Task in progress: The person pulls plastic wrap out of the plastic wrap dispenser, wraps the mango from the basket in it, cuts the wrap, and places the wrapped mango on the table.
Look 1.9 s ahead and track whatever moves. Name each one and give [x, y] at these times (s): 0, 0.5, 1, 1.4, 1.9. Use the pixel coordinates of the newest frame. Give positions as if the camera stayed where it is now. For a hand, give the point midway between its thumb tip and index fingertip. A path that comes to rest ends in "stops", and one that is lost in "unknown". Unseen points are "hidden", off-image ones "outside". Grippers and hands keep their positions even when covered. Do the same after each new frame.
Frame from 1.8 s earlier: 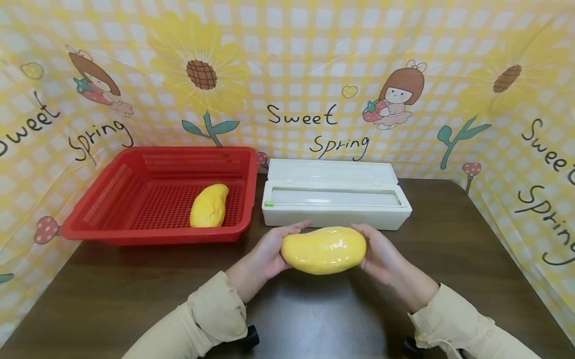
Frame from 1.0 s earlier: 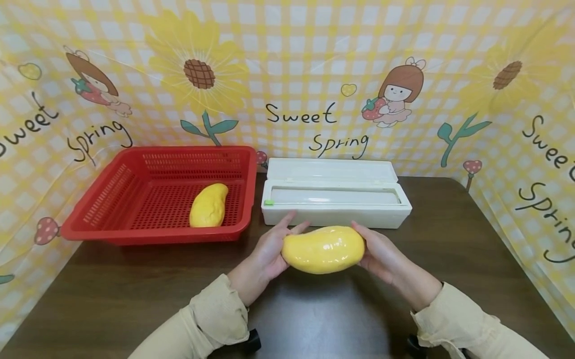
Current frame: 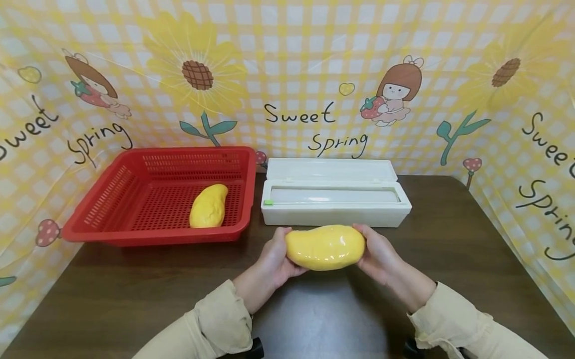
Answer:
yellow mango in plastic wrap: [325, 247] [321, 245] [328, 251] [333, 252] [333, 259]
left hand: [287, 229] [289, 225] [296, 228] [298, 229] [301, 236]

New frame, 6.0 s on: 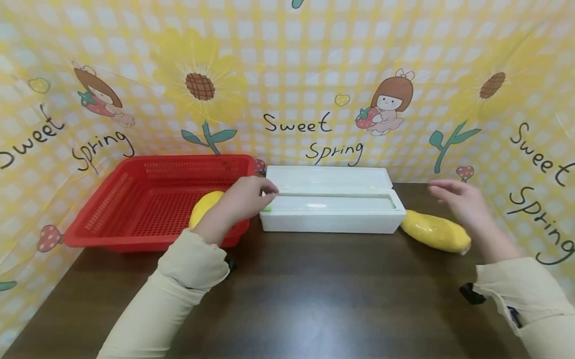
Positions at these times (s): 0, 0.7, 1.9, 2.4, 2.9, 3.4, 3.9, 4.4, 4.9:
sheet of clear plastic wrap: hidden [332, 204] [334, 197] [334, 189] [339, 181] [339, 177] [343, 171] [345, 167] [349, 169]
left hand: [268, 195] [263, 207] [265, 195] [267, 184] [265, 172] [263, 158] [258, 146] [257, 140] [256, 150]
right hand: [413, 187] [372, 207] [382, 194] [388, 183] [399, 172] [408, 160] [420, 148] [433, 140] [453, 148]

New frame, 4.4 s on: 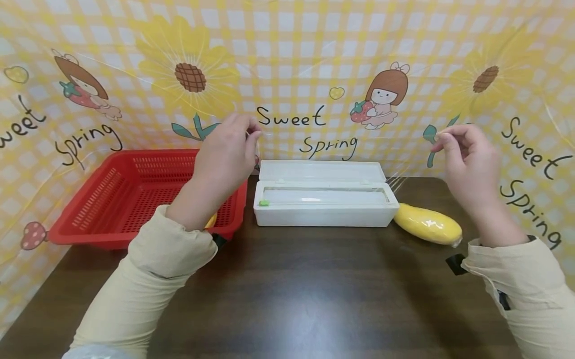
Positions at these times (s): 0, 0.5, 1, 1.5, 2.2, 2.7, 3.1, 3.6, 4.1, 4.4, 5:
yellow mango: [209, 219] [209, 219] [209, 219] [209, 219] [209, 219] [209, 219] [209, 219] [209, 219] [201, 208] stops
sheet of clear plastic wrap: [340, 164] [343, 166] [347, 233] [335, 267] [327, 264] [328, 263] [325, 265] stops
left hand: [250, 135] [249, 146] [250, 255] [256, 316] [260, 308] [263, 307] [253, 229] [205, 197] [209, 203] stops
right hand: [428, 136] [448, 145] [468, 242] [413, 313] [380, 316] stops

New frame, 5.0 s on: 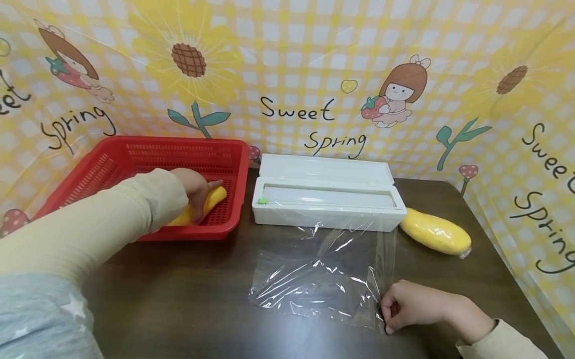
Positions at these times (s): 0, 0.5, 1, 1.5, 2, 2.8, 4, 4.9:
yellow mango: [196, 205] [195, 192] [211, 186] [298, 243] [339, 264] [342, 277] [333, 279] [330, 278]
sheet of clear plastic wrap: [324, 270] [325, 271] [324, 271] [329, 270] [328, 275] [323, 254] [318, 253] [328, 242]
left hand: [203, 199] [194, 187] [211, 183] [276, 234] [315, 257] [323, 272] [256, 300] [299, 264]
right hand: [379, 327] [378, 327] [377, 324] [380, 326] [378, 326] [377, 288] [334, 256] [331, 252]

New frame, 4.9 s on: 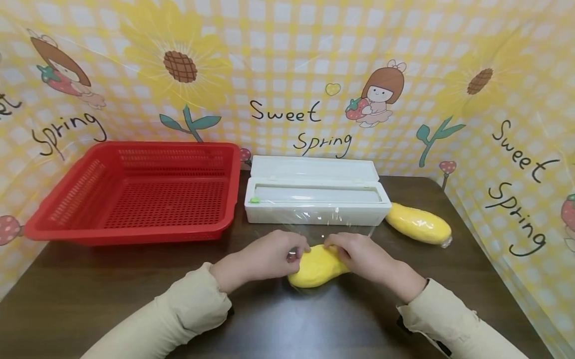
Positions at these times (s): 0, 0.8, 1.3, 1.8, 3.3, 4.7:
yellow mango: [319, 265] [320, 274] [318, 266] [318, 268] [317, 250] [318, 233]
sheet of clear plastic wrap: [318, 236] [315, 239] [316, 234] [316, 234] [316, 224] [316, 215]
left hand: [291, 258] [298, 267] [300, 260] [303, 277] [299, 250] [293, 216]
right hand: [321, 246] [321, 265] [318, 257] [319, 250] [321, 235] [327, 220]

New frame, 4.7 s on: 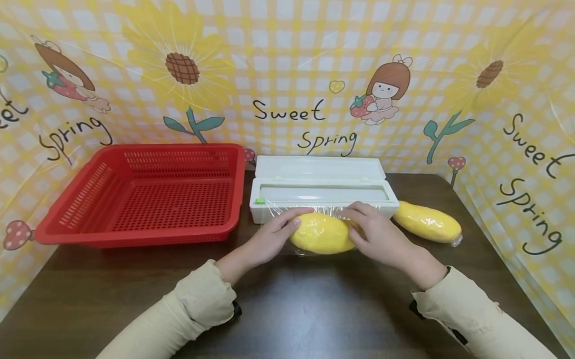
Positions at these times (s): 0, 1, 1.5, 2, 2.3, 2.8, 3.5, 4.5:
left hand: [299, 216] [309, 228] [298, 226] [295, 224] [296, 224] [295, 228] [294, 230] [291, 233]
right hand: [333, 220] [326, 228] [326, 227] [326, 226] [327, 226] [326, 228] [325, 230] [323, 234]

